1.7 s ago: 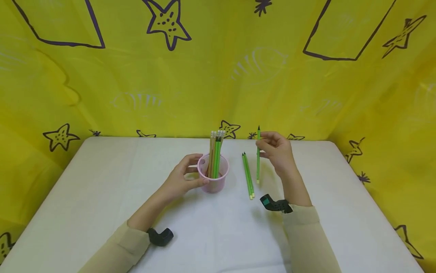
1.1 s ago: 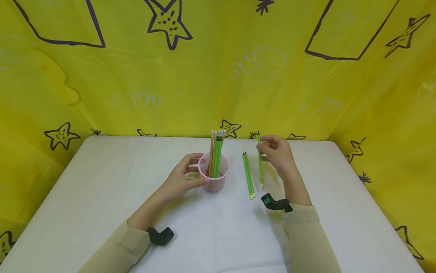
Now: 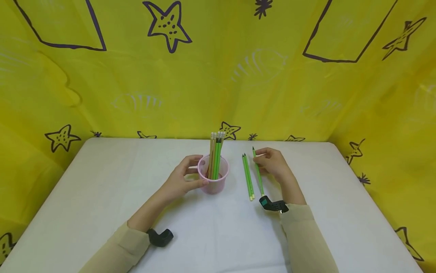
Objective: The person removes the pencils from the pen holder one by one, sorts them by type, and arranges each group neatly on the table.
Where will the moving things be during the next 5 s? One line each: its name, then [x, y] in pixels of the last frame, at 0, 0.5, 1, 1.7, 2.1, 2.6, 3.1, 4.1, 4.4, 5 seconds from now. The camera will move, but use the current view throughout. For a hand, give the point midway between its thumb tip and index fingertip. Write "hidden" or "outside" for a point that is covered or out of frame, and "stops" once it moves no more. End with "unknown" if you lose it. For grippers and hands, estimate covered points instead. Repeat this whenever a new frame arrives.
green pencil: [258, 171] [255, 173] [253, 175] stops
green pencil: [218, 159] [218, 159] [218, 159] [218, 159] [218, 159] [218, 159] [218, 159] [218, 159] [219, 159] [227, 155]
right hand: [258, 156] [255, 158] [254, 159] [249, 153] [241, 150] [233, 149] [229, 148] [224, 152] [227, 150] [233, 146]

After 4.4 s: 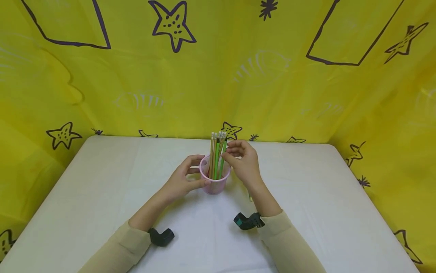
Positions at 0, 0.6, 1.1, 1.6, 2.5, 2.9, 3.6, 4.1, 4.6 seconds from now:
green pencil: [221, 159] [229, 155] [239, 150] [249, 146] [255, 145] [258, 146] [261, 153] [261, 160] [261, 167]
right hand: [229, 150] [235, 147] [248, 140] [260, 135] [264, 135] [266, 136] [267, 140] [266, 146] [264, 152]

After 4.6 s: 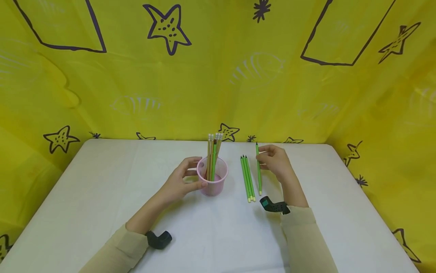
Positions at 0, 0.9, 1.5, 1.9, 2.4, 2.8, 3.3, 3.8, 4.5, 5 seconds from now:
green pencil: [258, 168] [256, 174] [252, 177] stops
right hand: [261, 153] [256, 160] [254, 161] [255, 159] [243, 152] [235, 151] [223, 152] [219, 153] [211, 152] [214, 158]

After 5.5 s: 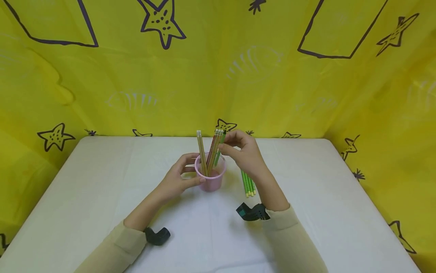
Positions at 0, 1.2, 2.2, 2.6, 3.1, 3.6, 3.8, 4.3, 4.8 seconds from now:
green pencil: [220, 149] [239, 141] [250, 141] [252, 144] [253, 147] [256, 149] [257, 150] [257, 154] [256, 160]
right hand: [225, 144] [246, 132] [255, 130] [257, 133] [258, 136] [261, 138] [261, 139] [261, 142] [259, 149]

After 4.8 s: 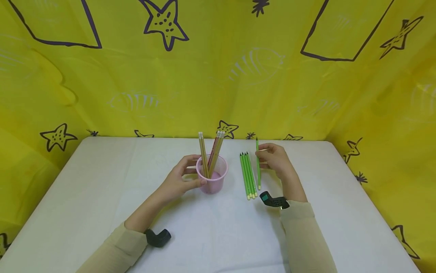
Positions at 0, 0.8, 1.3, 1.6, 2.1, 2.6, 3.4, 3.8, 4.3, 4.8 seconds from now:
green pencil: [258, 162] [256, 170] [254, 174] [254, 176] [254, 176] hidden hidden hidden hidden hidden
left hand: [207, 169] [207, 169] [207, 169] [207, 170] [207, 169] [207, 169] [201, 161] [203, 155] [207, 150] [205, 153]
right hand: [261, 151] [256, 157] [256, 158] [255, 153] [230, 160] [220, 167] [219, 170] stops

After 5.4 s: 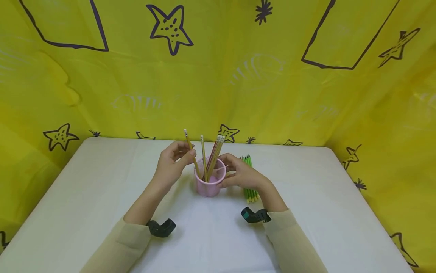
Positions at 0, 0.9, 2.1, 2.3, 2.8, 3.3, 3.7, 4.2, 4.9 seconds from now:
tan pencil with white eraser: [193, 154] [164, 139] [138, 147] [139, 151] [134, 156] [133, 161] [133, 166] [138, 171] [138, 175]
left hand: [196, 150] [165, 132] [144, 133] [146, 136] [141, 142] [140, 146] [140, 151] [145, 157] [147, 162]

